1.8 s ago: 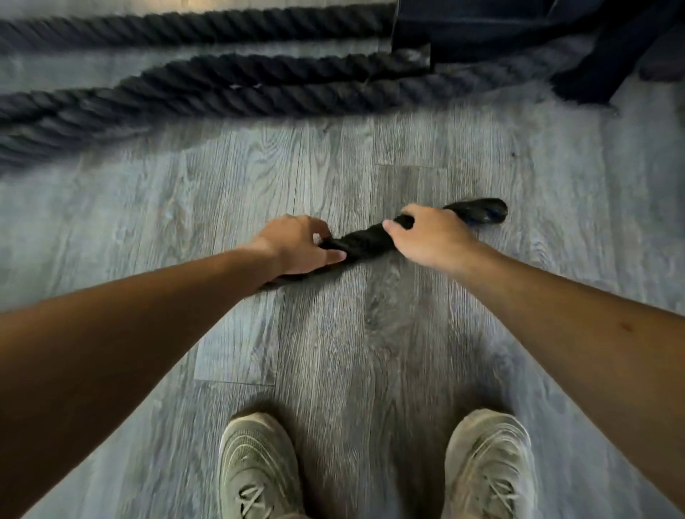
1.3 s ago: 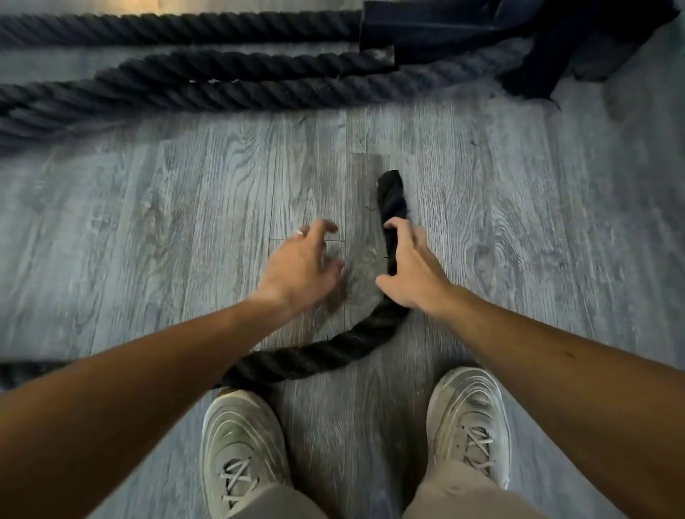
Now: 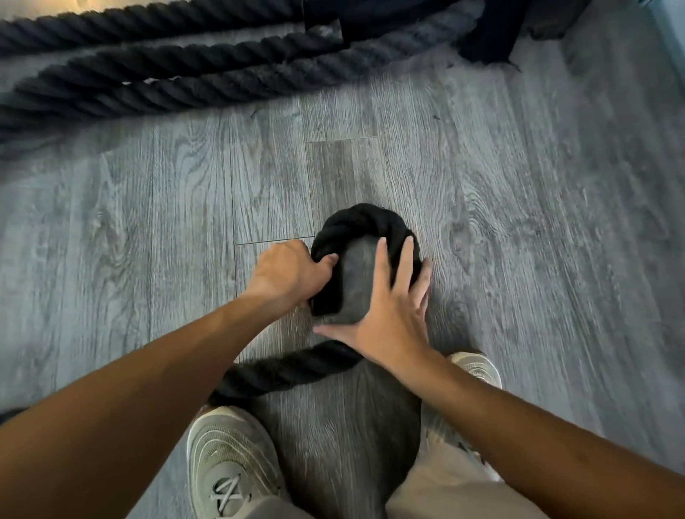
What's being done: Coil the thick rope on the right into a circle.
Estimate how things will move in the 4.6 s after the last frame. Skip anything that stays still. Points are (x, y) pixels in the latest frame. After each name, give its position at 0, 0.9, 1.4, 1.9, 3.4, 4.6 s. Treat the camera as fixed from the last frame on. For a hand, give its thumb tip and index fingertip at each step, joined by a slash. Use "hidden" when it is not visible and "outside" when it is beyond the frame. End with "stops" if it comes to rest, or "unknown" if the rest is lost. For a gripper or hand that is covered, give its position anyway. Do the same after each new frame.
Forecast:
thick black battle rope: (359, 278) (351, 260) (334, 269) (326, 265) (340, 265) (326, 260)
left hand: (336, 252)/(307, 279) (313, 201)/(293, 187) (290, 244)/(258, 243) (325, 220)/(314, 193) (327, 241)/(261, 211) (314, 210)/(283, 157)
right hand: (317, 321)/(387, 237) (364, 262)/(372, 204) (326, 274)/(405, 255) (319, 266)/(380, 218) (360, 260)/(416, 215) (348, 257)/(397, 201)

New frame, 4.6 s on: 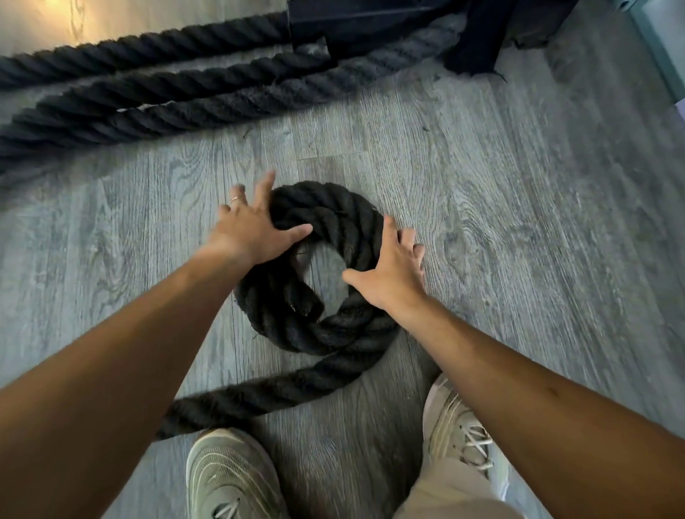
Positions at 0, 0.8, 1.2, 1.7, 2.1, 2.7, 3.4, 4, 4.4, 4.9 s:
thick black battle rope: (321, 276) (312, 275) (317, 269) (326, 277) (322, 278) (319, 278) (309, 273) (322, 270) (310, 264) (310, 258)
left hand: (307, 227)/(274, 176) (272, 249)/(208, 227) (292, 226)/(269, 183) (272, 243)/(207, 242) (293, 223)/(278, 184) (268, 279)/(217, 272) (244, 269)/(203, 269) (229, 216)/(224, 216) (222, 290)/(206, 299) (217, 216)/(207, 210)
right hand: (342, 272)/(390, 214) (328, 238)/(354, 182) (360, 273)/(422, 253) (341, 210)/(361, 175) (365, 259)/(416, 228) (336, 219)/(345, 173) (356, 217)/(386, 176) (416, 276)/(444, 258) (374, 182)/(394, 183) (388, 285)/(417, 264)

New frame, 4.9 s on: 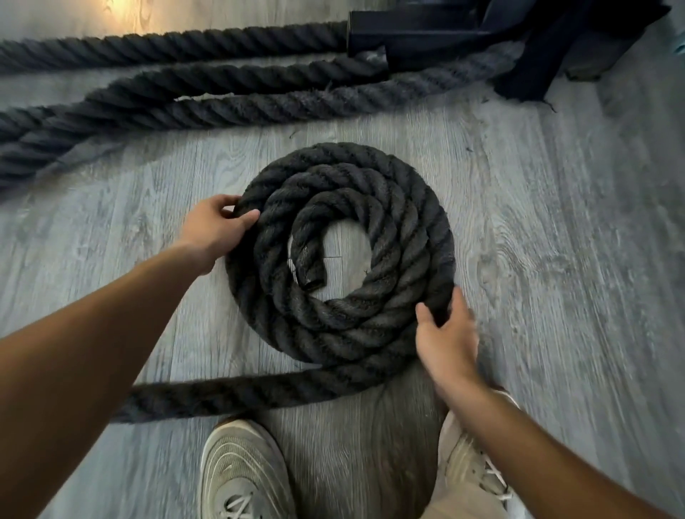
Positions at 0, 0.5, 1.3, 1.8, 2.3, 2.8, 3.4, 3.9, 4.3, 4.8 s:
thick black battle rope: (342, 262) (339, 251) (338, 247) (339, 242) (327, 250) (328, 250) (328, 251) (318, 245) (325, 249) (332, 245)
left hand: (258, 211)/(248, 203) (239, 235)/(215, 241) (240, 277)/(221, 285) (238, 201)/(226, 191) (230, 279)/(200, 268) (225, 207)/(209, 201) (211, 216)/(190, 208) (216, 277)/(208, 290) (210, 205)/(192, 208) (227, 274)/(207, 287)
right hand: (418, 299)/(447, 282) (435, 224)/(451, 224) (434, 200)/(440, 185) (421, 301)/(447, 295) (432, 226)/(451, 219) (425, 293)/(456, 272) (438, 289)/(467, 280) (434, 206)/(449, 205) (425, 306)/(460, 296) (448, 211)/(459, 206)

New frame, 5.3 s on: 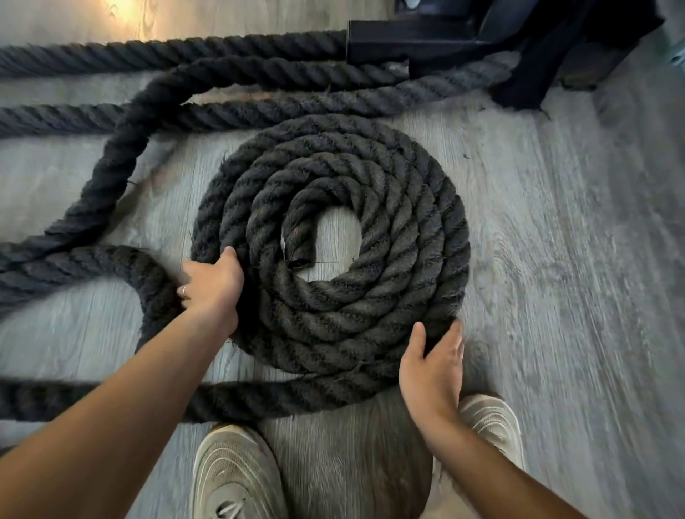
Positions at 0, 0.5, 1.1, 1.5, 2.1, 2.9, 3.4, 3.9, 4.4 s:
thick black battle rope: (332, 248) (340, 236) (341, 231) (390, 230) (388, 245) (378, 241) (426, 226) (376, 253) (349, 236)
thick black rope with taped end: (128, 139) (128, 139) (128, 139) (128, 139) (129, 304) (88, 245) (168, 225) stops
left hand: (224, 242)/(182, 256) (217, 255)/(198, 253) (218, 211)/(175, 211) (284, 272)/(242, 249) (280, 385)/(258, 320) (75, 264)/(55, 196) (304, 207)/(284, 184) (266, 299)/(227, 258) (245, 248)/(188, 244)
right hand: (419, 326)/(457, 318) (455, 260)/(485, 244) (434, 312)/(467, 310) (521, 251)/(549, 246) (299, 387)/(294, 365) (347, 394)/(348, 369) (492, 271)/(565, 282) (449, 260)/(507, 233) (429, 279)/(495, 280)

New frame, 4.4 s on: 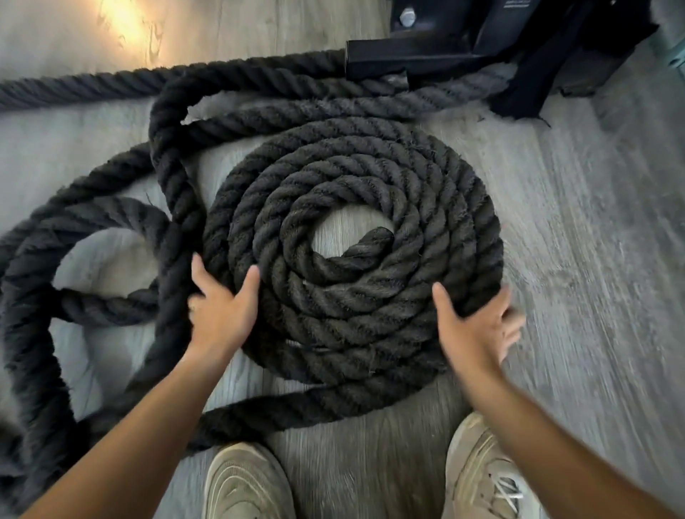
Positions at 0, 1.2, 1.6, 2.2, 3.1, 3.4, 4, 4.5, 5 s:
thick black battle rope: (353, 251) (369, 251) (350, 252) (374, 250) (356, 256) (303, 236) (303, 236) (303, 236) (385, 257)
thick black rope with taped end: (166, 241) (131, 290) outside outside outside outside outside (111, 82) (111, 82)
left hand: (251, 265)/(195, 263) (220, 348)/(206, 334) (15, 340)/outside outside (62, 326)/outside outside unknown
right hand: (434, 291)/(501, 290) (319, 327)/(323, 288) (270, 433)/(274, 396) (323, 440)/(318, 407) (146, 454)/(139, 417) (147, 397)/(119, 371) unknown

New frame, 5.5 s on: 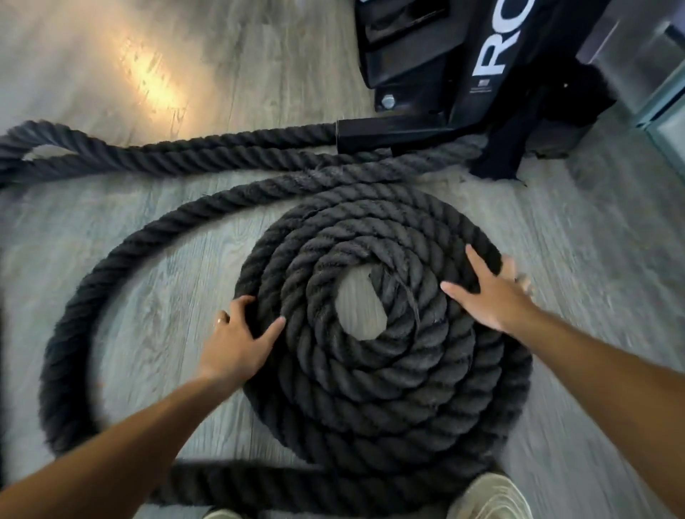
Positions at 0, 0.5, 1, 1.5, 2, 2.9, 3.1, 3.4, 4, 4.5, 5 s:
thick black battle rope: (380, 321) (375, 327) (378, 319) (381, 319) (374, 331) (406, 330) (410, 327) (457, 314) (484, 307) (558, 293) (584, 288)
left hand: (286, 318)/(252, 298) (245, 321)/(248, 292) (279, 361)/(261, 351) (256, 337)/(240, 302) (256, 318)/(246, 293) (257, 319)/(242, 286) (263, 327)/(247, 295) (332, 353)/(301, 339) (345, 313)/(329, 273) (451, 319)/(427, 300) (478, 323)/(453, 291)
right hand: (444, 280)/(471, 249) (490, 390)/(533, 375) (514, 294)/(524, 286) (522, 351)/(545, 338) (516, 376)/(556, 370) (474, 384)/(519, 360) (492, 372)/(528, 346) (565, 324)/(587, 298) (503, 351)/(546, 323) (564, 326)/(589, 300) (581, 339)/(604, 305)

